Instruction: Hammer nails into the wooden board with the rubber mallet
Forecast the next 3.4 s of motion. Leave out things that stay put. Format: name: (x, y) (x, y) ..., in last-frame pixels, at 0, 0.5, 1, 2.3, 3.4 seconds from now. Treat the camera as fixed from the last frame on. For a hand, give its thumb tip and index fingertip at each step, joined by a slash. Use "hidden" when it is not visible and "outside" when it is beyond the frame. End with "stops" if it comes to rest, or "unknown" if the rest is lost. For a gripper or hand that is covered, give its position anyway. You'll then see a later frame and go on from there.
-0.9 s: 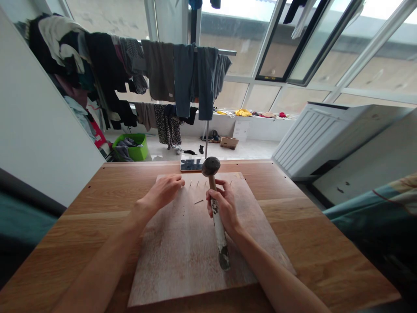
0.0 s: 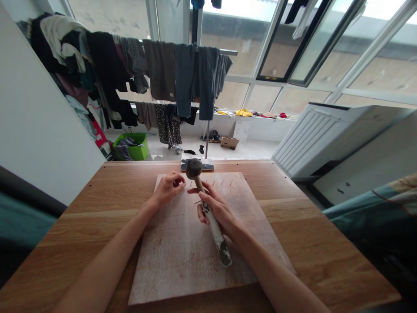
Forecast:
rubber mallet: (208, 212) (204, 216) (214, 207) (207, 214) (198, 215)
metal nail: (197, 203) (197, 203) (197, 203) (175, 185) (175, 185)
left hand: (185, 183)/(184, 184) (182, 184)/(183, 185) (194, 191)/(192, 190) (176, 183)/(180, 181) (177, 185)/(178, 183)
right hand: (200, 193)/(195, 183) (194, 197)/(188, 191) (209, 187)/(205, 182) (195, 199)/(194, 188) (186, 203)/(182, 189)

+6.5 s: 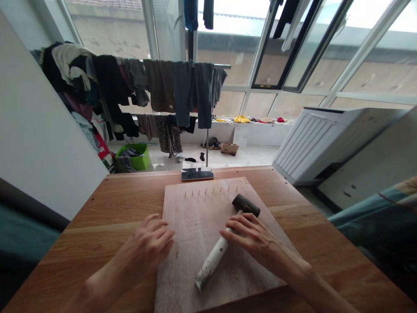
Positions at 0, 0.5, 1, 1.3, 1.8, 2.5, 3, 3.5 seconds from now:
left hand: (171, 237)/(173, 243) (195, 175)/(193, 171) (198, 188)/(197, 187) (197, 188)/(197, 183) (200, 190)/(203, 192) (205, 190)/(208, 193) (210, 195)/(209, 198) (208, 203)/(205, 204)
right hand: (239, 236)/(220, 234) (235, 173)/(230, 161) (224, 179)/(223, 174) (224, 183)/(224, 177) (223, 189)/(220, 189) (215, 189)/(212, 192) (215, 195)/(211, 197) (213, 198)/(208, 197)

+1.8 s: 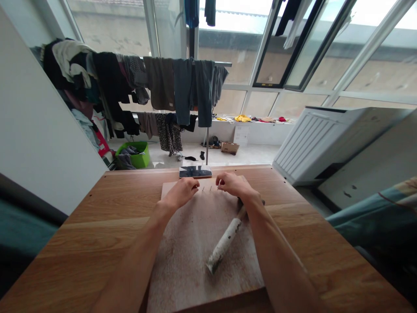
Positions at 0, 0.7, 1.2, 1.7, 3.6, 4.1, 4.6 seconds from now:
wooden board: (210, 236) (210, 236) (210, 236) (210, 236) (131, 237) (114, 240) (195, 231)
left hand: (197, 188)/(200, 190) (202, 187)/(205, 191) (207, 193)/(205, 196) (205, 200)/(201, 202) unknown
right hand: (220, 187)/(217, 187) (212, 187)/(209, 190) (212, 193)/(208, 195) (210, 195)/(205, 194) (200, 271)/(193, 243) (176, 289)/(167, 262) (257, 250)/(253, 240)

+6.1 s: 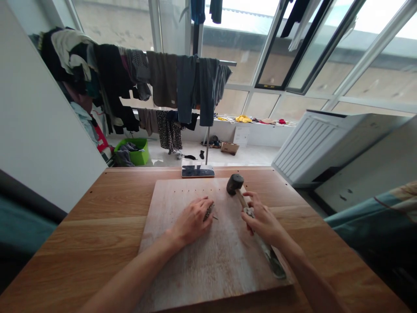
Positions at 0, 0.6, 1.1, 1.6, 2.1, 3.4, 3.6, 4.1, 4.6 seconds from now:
left hand: (213, 214)/(217, 205) (220, 221)/(223, 208) (199, 223)/(200, 220) (207, 221)/(211, 223) (208, 218)/(216, 219) (218, 225)/(215, 229) stops
right hand: (243, 213)/(242, 196) (236, 194)/(235, 192) (235, 195)/(235, 188) stops

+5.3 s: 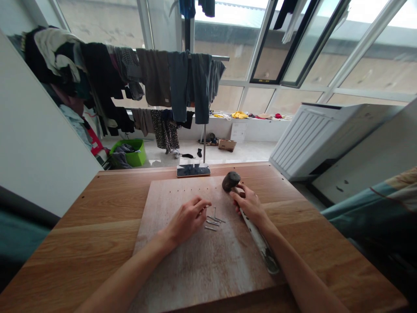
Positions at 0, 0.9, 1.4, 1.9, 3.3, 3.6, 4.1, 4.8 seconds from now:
metal nail: hidden (218, 181) (224, 182) (225, 185) stops
left hand: (205, 210)/(213, 208) (218, 183)/(220, 181) (224, 184)/(227, 182) (225, 185)/(228, 184) (225, 186)/(227, 188) stops
right hand: (232, 192)/(231, 186) (235, 191)/(235, 183) (239, 188)/(237, 184) (237, 190)/(239, 182) (238, 190)/(239, 195) (237, 190)/(236, 193) stops

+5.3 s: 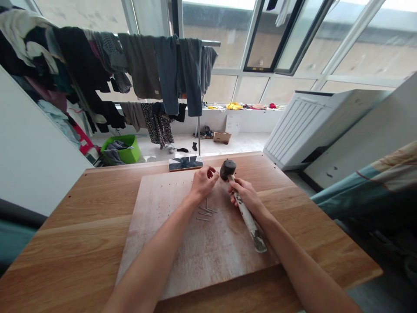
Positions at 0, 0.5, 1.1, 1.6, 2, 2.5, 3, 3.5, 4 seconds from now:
rubber mallet: (241, 205) (241, 205) (241, 204) (240, 202) (232, 205) (232, 206) (239, 202) stops
right hand: (227, 181)/(230, 184) (227, 181)/(230, 185) (227, 183)/(229, 183) (231, 179)/(227, 175) (221, 185)/(217, 180) (221, 186)/(216, 180) (228, 179)/(228, 183) (226, 180)/(225, 180) (227, 178)/(226, 178)

